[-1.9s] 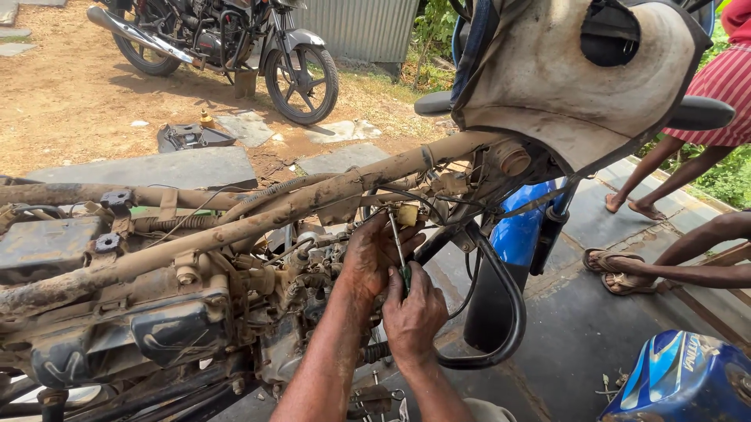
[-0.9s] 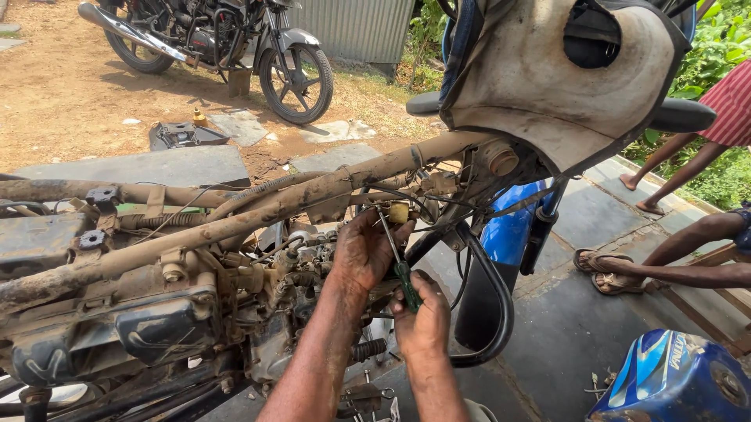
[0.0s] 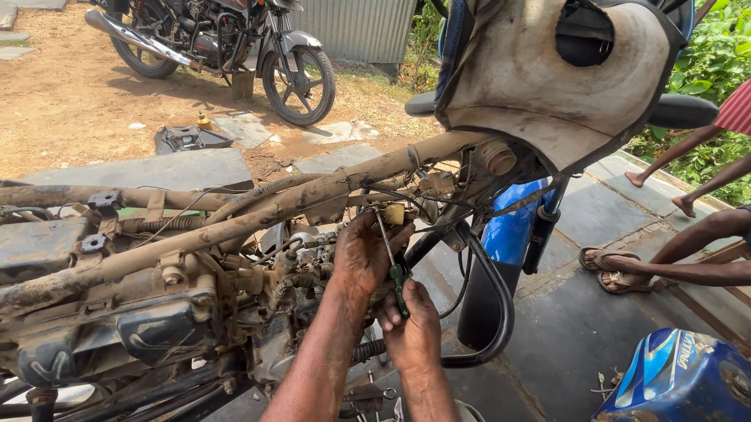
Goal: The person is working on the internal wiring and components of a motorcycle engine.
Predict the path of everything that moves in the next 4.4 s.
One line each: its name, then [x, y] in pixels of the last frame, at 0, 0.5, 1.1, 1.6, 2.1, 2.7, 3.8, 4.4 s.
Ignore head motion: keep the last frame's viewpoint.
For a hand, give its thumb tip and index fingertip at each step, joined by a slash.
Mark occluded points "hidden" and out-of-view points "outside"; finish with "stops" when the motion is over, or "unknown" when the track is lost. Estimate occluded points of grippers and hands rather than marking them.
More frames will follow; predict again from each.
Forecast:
green-handled screwdriver: [393, 264] [393, 263] [396, 264] [419, 261] [415, 258] [417, 252] [429, 257] [422, 267]
right hand: [407, 285]/[395, 287] [391, 285]/[397, 274] [390, 288]/[403, 269] [415, 277]/[420, 265] [430, 261]/[414, 259] [404, 254]/[412, 244] [444, 262]/[421, 261] [430, 269]/[418, 267]

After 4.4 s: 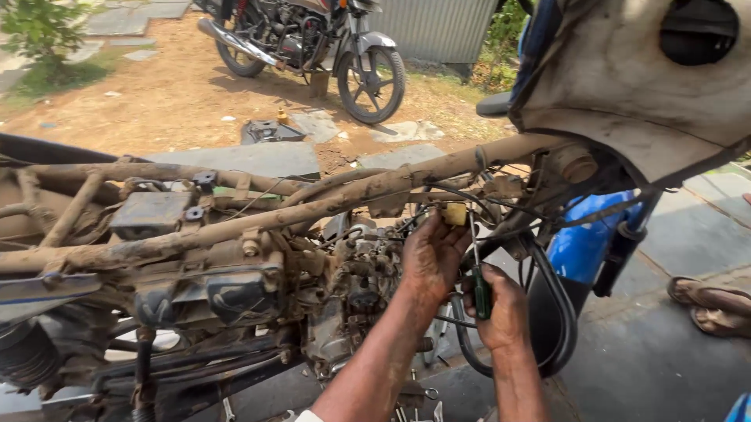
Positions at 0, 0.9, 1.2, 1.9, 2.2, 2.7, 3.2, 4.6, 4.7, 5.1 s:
green-handled screwdriver: [478, 265] [518, 258] [508, 222] [502, 213] [495, 213] [492, 213] [486, 211] [490, 239] stops
yellow wiring connector: [454, 215] [442, 214] stops
left hand: [433, 211]/[447, 208] [436, 219]/[436, 214] [436, 218]/[437, 212] [438, 213]/[440, 211] [436, 213]/[438, 209] [433, 212]/[433, 211] [432, 211]/[435, 209] [433, 213]/[429, 211] [435, 214]/[431, 212] [438, 217]/[434, 215]
right hand: [486, 268]/[474, 265] [489, 240]/[488, 237] [482, 208]/[481, 205] [465, 203]/[469, 203] [466, 203]/[461, 209] [458, 203]/[460, 206] [455, 205]/[457, 204] [460, 228]/[462, 226] [458, 226]/[461, 225] [463, 216]/[463, 219]

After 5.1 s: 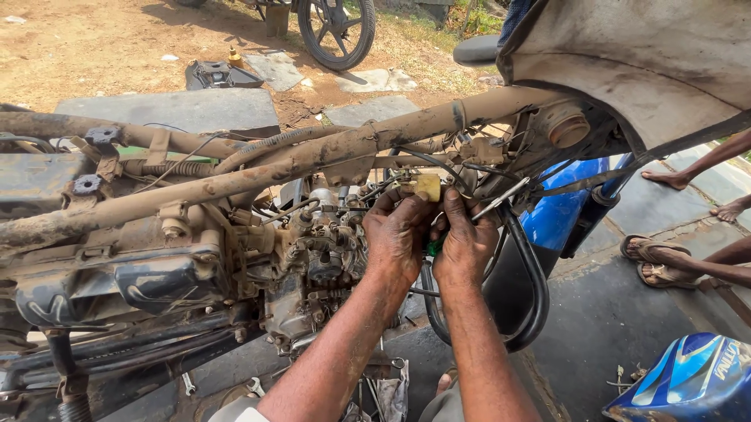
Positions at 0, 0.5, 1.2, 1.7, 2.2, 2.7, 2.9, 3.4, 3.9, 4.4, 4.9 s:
green-handled screwdriver: [476, 217] [483, 218] [473, 219] [469, 220] [471, 221] [467, 221] [466, 223] [469, 222] [476, 218] [486, 215] [493, 215]
left hand: [421, 194]/[415, 191] [432, 193]/[421, 191] [427, 201]/[417, 197] [423, 197]/[412, 191] [421, 196]/[411, 194] [421, 202]/[410, 197] [416, 203]/[409, 197] [415, 203]/[407, 198] [424, 212]/[414, 195] [421, 215]/[416, 196] [417, 213]/[412, 194]
right hand: [449, 193]/[448, 196] [456, 195]/[454, 192] [448, 196]/[443, 191] [445, 200]/[441, 194] [444, 200]/[442, 198] [443, 202]/[440, 199] [441, 205]/[439, 199] [442, 206]/[440, 200] [448, 208]/[448, 190] [452, 208]/[452, 197] [457, 202]/[455, 195]

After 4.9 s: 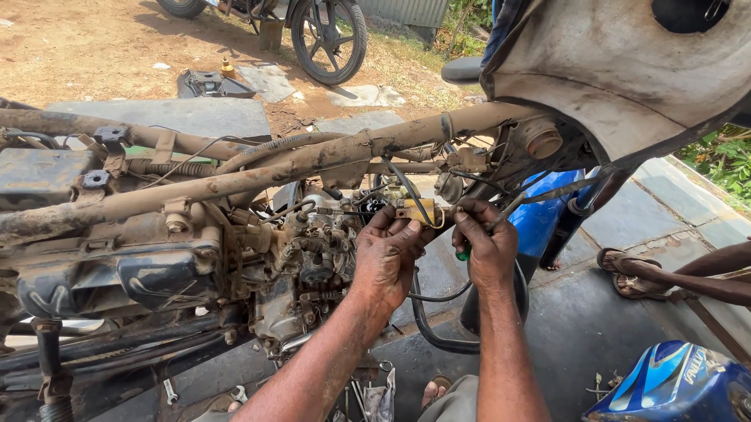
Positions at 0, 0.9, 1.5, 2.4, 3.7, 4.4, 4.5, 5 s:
green-handled screwdriver: [489, 227] [459, 222] [477, 230] [493, 232] [483, 222] [479, 222] stops
yellow wiring connector: [421, 211] [429, 202] [457, 204] [488, 208] [453, 195] stops
left hand: [418, 222]/[412, 204] [422, 214]/[414, 198] [387, 208]/[390, 208] [384, 224]/[391, 199] [416, 190]/[412, 188] [401, 181]/[411, 191] [398, 180]/[411, 188] [404, 181]/[407, 191]
right hand: [456, 214]/[454, 208] [435, 207]/[435, 203] [473, 205]/[463, 203] [510, 206]/[492, 202] [462, 207]/[466, 195] stops

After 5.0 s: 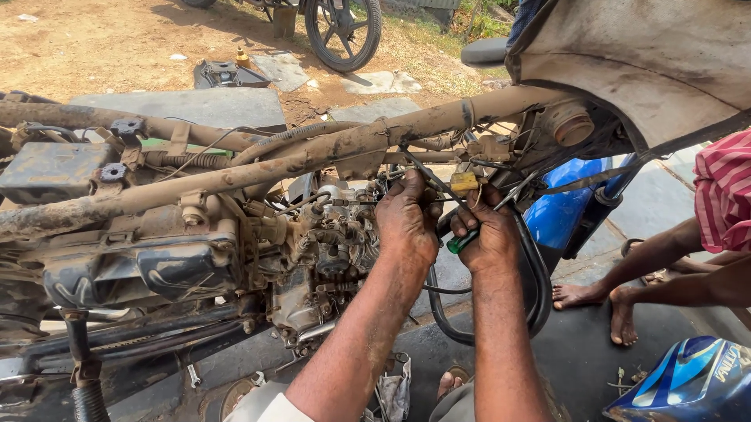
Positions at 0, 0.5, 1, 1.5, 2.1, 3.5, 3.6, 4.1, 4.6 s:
green-handled screwdriver: [490, 212] [491, 212] [490, 211] [490, 211] [489, 212] [459, 212] [457, 212] [462, 210] [468, 201]
yellow wiring connector: [464, 182] [467, 180] [465, 180] [464, 181] [462, 182] [440, 171] [439, 170] [438, 172] [445, 176]
left hand: [414, 169]/[418, 179] [405, 167]/[415, 175] [403, 168]/[421, 177] [412, 170]/[416, 178] [393, 180]/[406, 186] [373, 181]/[383, 180] [375, 180]/[386, 179] [383, 195]/[399, 196] [383, 197]/[392, 207]
right hand: [474, 193]/[476, 181] [479, 189]/[480, 179] [478, 188]/[477, 179] [476, 190]/[477, 179] [475, 190]/[475, 180] [445, 186]/[450, 177] [443, 187]/[442, 182] [439, 189]/[443, 173] [450, 192]/[439, 188]

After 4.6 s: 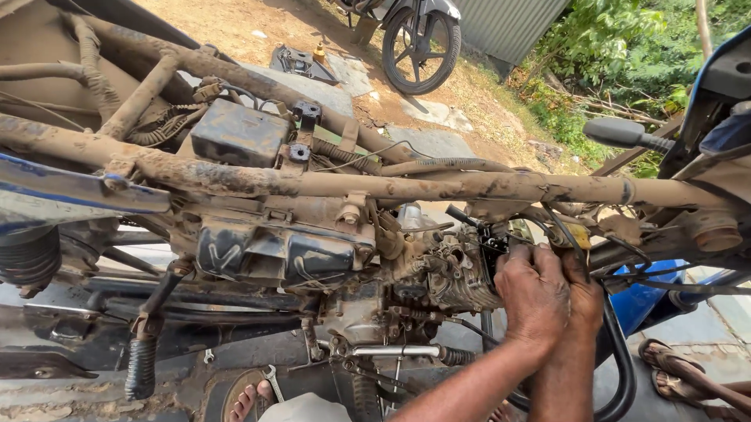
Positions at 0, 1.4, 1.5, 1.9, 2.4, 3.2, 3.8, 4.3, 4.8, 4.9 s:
green-handled screwdriver: [593, 267] [614, 279] [618, 280] [621, 280] [646, 281] [632, 324] [655, 311] [654, 292] [635, 291] [639, 290]
yellow wiring connector: [571, 236] [592, 237] [593, 236] [594, 233] [619, 233] stops
left hand: [542, 247]/[540, 258] [562, 233]/[575, 250] [567, 232]/[580, 250] [582, 230]/[593, 248] [597, 227]/[603, 240] [587, 229]/[594, 237] [581, 232]/[585, 238] [592, 235]/[598, 246] [589, 237]/[591, 243] [588, 237]/[592, 241]
right hand: [576, 253]/[558, 244] [590, 252]/[592, 241] [596, 252]/[594, 240] [605, 250]/[595, 237] [632, 249]/[613, 238] [612, 309]/[605, 287] [638, 279]/[631, 268] [631, 262]/[627, 257] [615, 258]/[611, 255] [614, 260]/[611, 253]

